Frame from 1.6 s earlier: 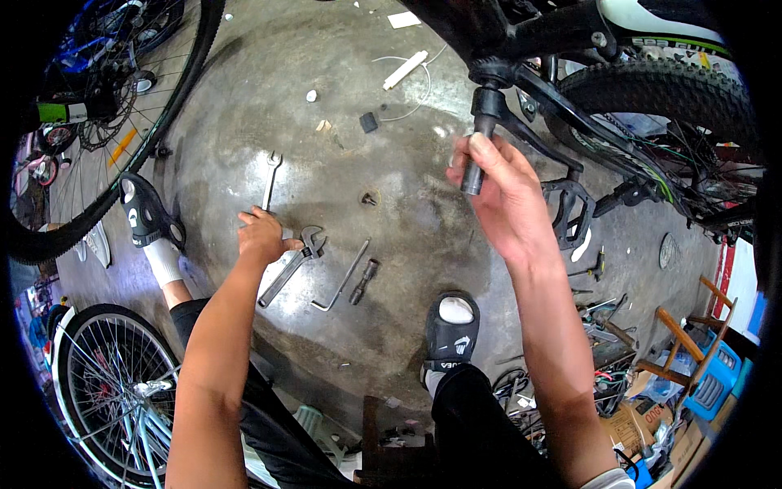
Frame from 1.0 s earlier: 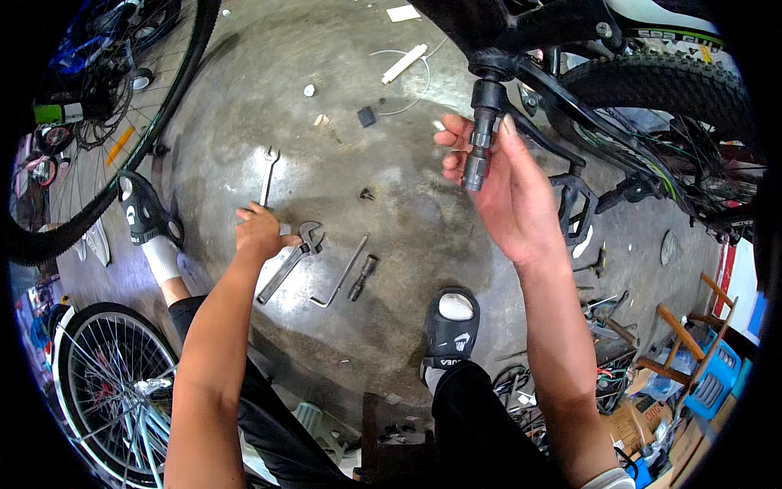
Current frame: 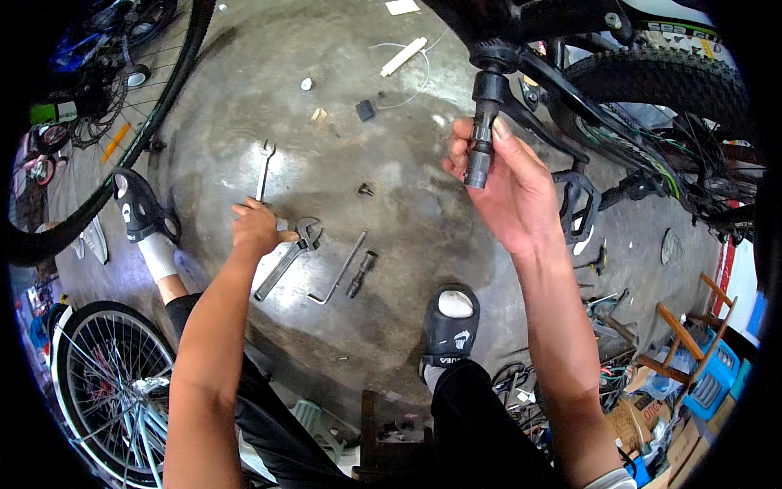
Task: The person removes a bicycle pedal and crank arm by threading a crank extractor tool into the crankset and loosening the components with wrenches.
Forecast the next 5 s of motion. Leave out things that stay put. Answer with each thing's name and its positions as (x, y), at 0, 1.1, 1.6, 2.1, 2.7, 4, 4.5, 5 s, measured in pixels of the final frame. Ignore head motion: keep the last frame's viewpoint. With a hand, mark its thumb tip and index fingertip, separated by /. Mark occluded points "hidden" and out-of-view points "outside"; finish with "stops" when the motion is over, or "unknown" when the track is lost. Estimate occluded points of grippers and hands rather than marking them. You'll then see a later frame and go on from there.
short black crank extractor: (481, 144) (483, 146) (485, 147) (486, 145) (484, 146) (471, 144) (460, 142) (457, 142)
silver combination wrench: (262, 182) (262, 182) (262, 182) (262, 182) (262, 182) (263, 192) (443, 81) (471, 104)
left hand: (292, 240)/(247, 196) (296, 238)/(247, 197) (297, 238)/(248, 197) (296, 240)/(248, 196) (297, 240)/(248, 195) (251, 222)/(244, 220) (381, 30)/(453, 9) (436, 120)/(469, 78)
right hand: (505, 126)/(465, 124) (510, 120)/(452, 123) (501, 140)/(450, 153) (499, 148)/(455, 147) (510, 127)/(460, 129) (512, 140)/(466, 132) (486, 140)/(447, 132) (481, 146)/(444, 140)

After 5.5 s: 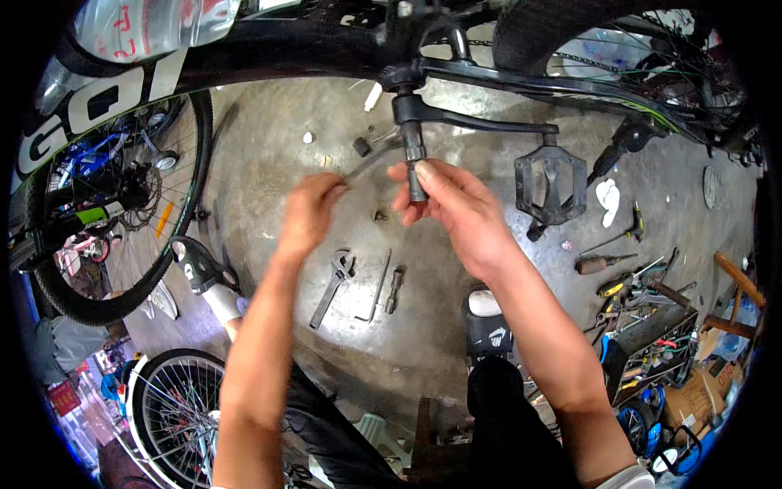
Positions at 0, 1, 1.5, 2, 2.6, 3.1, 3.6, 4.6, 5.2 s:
short black crank extractor: (414, 160) (426, 161) (426, 162) (423, 162) (381, 160) (420, 156) (441, 193) (400, 247) (400, 247)
silver combination wrench: (362, 167) (303, 252) (299, 254) (305, 158) (481, 147) (338, 198) (299, 256) (297, 234) (299, 235)
left hand: (341, 189)/(343, 181) (290, 259)/(284, 259) (282, 260)/(276, 261) (248, 191)/(235, 180) (592, 197)/(589, 190) (329, 220)/(317, 211) (286, 283)/(290, 265) (272, 242)/(282, 235) (277, 244)/(285, 239)
right hand: (430, 168)/(398, 176) (451, 141)/(417, 156) (442, 148)/(404, 156) (440, 158)/(412, 165) (425, 150)/(395, 159) (427, 171)/(411, 180) (441, 210)/(436, 204) (426, 187)/(439, 129) (420, 196)/(438, 135)

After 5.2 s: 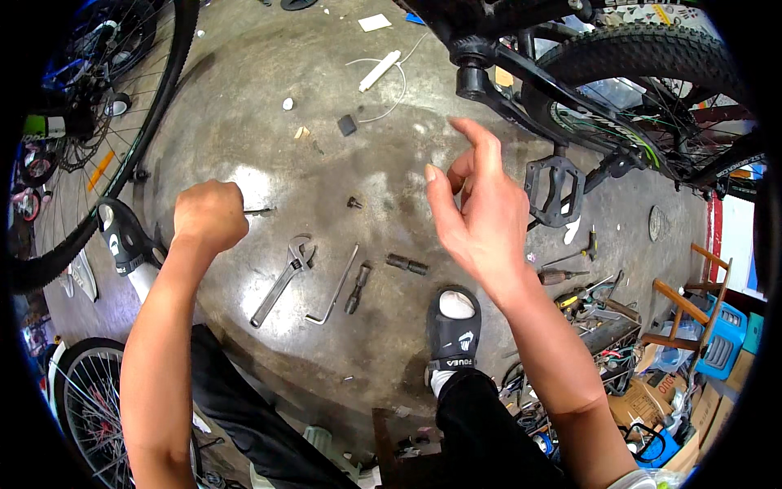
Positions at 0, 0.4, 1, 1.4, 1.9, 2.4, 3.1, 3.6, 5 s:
long black crank extractor: (358, 289) (358, 289) (358, 289) (358, 289) (358, 289) (358, 289) (358, 290) (429, 242) (469, 145)
right hand: (435, 176)/(466, 116) (447, 162)/(469, 118) (462, 159)/(483, 98) (457, 152)/(469, 120) (470, 282)/(472, 282) (481, 289)/(477, 291) (376, 283)/(366, 265) (426, 251)/(427, 221) (456, 111)/(457, 129)

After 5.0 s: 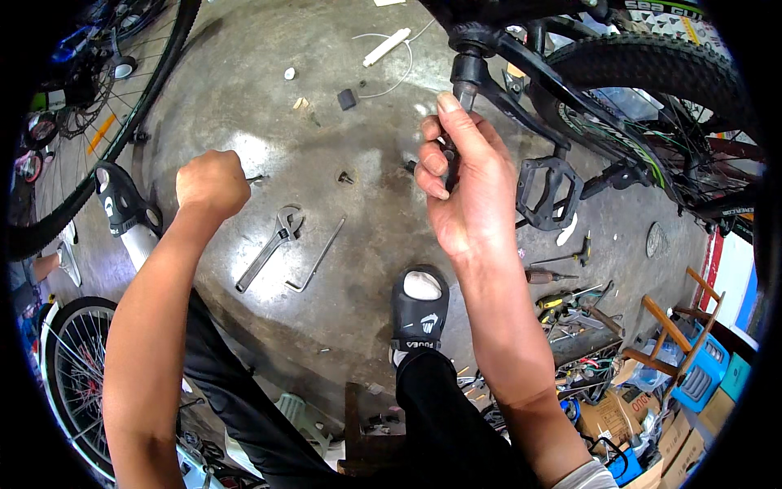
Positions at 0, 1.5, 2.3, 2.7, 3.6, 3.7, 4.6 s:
long black crank extractor: (457, 137) (454, 140) (454, 143) (456, 139) (462, 117) stops
silver combination wrench: (253, 180) (247, 181) (249, 181) (250, 181) (250, 179) (251, 181) (402, 134)
left hand: (225, 184)/(224, 183) (222, 186)/(222, 185) (221, 185)/(221, 184) (222, 183)/(223, 182) (224, 189)/(224, 189) (227, 200)/(226, 199) (382, 145)/(387, 136)
right hand: (450, 99)/(451, 117) (466, 102)/(450, 118) (459, 101)/(453, 124) (457, 97)/(454, 118) (442, 111)/(497, 81) (439, 109)/(497, 76) (442, 116)/(498, 77)

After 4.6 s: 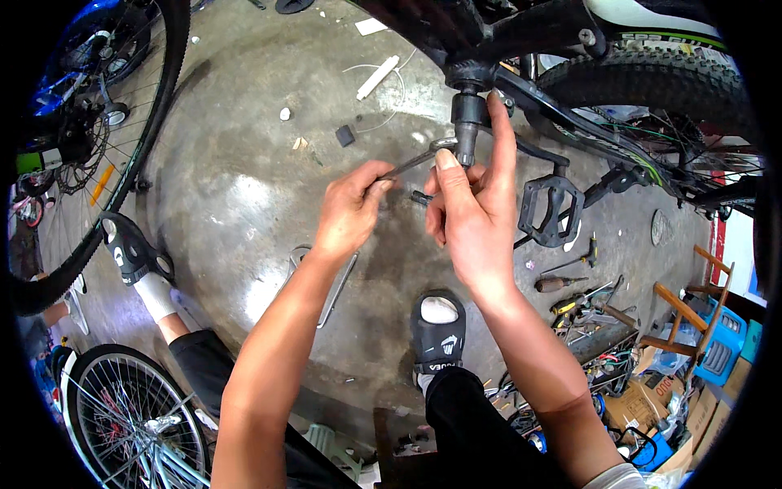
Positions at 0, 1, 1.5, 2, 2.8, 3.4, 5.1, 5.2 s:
long black crank extractor: (464, 156) (463, 159) (465, 160) (467, 162) (456, 157) (504, 142) (463, 151) (463, 152)
silver combination wrench: (403, 167) (401, 148) (387, 145) (355, 152) (534, 173) (701, 213) (416, 148) (420, 148)
black crank arm with pedal: (530, 148) (519, 152) (515, 178) hidden hidden hidden hidden hidden
left hand: (386, 181)/(389, 172) (372, 154)/(383, 146) (353, 157)/(366, 142) (308, 171)/(312, 133) (611, 232)/(605, 222) (619, 195)/(608, 167) (370, 139)/(381, 138) (376, 140)/(386, 139)
right hand: (443, 155)/(493, 106) (446, 160)/(485, 110) (444, 167)/(488, 109) (444, 162)/(482, 108) (441, 158)/(470, 114) (450, 150)/(483, 108) (442, 156)/(474, 110) (440, 156)/(472, 109)

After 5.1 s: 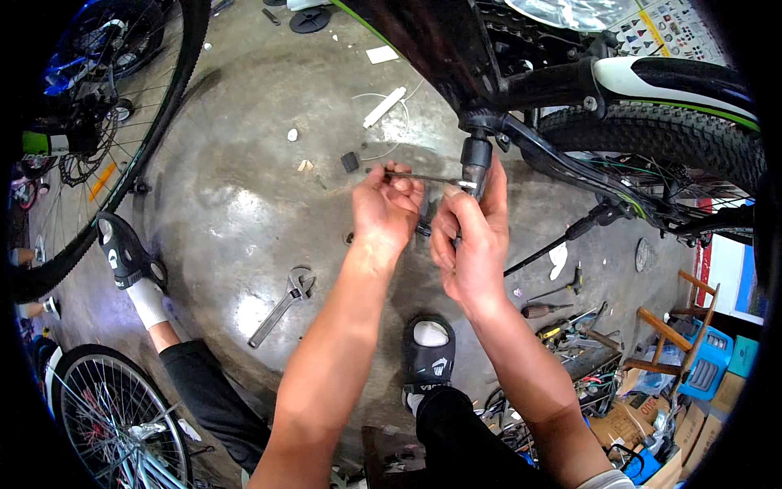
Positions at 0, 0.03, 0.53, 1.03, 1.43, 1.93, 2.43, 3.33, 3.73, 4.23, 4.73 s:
long black crank extractor: (469, 187) (469, 187) (472, 186) (476, 183) (474, 197) (471, 215) stops
silver combination wrench: (422, 178) (424, 179) (370, 161) (388, 150) (614, 213) (583, 219) (578, 190) (526, 185) (457, 179) (444, 172) (544, 241)
black crank arm with pedal: hidden hidden (442, 171) (467, 154) (385, 156) (380, 155) stops
left hand: (378, 167)/(389, 168) (383, 168)/(394, 169) (308, 142)/(333, 139) (435, 146)/(411, 121) (572, 218)/(588, 154) (401, 176)/(387, 162) (400, 170)/(393, 160) (397, 166)/(390, 152) (397, 166)/(391, 150) (391, 165)/(386, 152) (398, 163)/(385, 153)
right hand: (452, 191)/(480, 148) (451, 192)/(479, 148) (451, 188)/(466, 153) (458, 192)/(451, 154) (473, 177)/(456, 158) (501, 171)/(482, 153) (493, 165)/(500, 175) (513, 169)/(475, 177) (479, 167)/(464, 177) (452, 165)/(447, 164) (487, 223)/(486, 213)

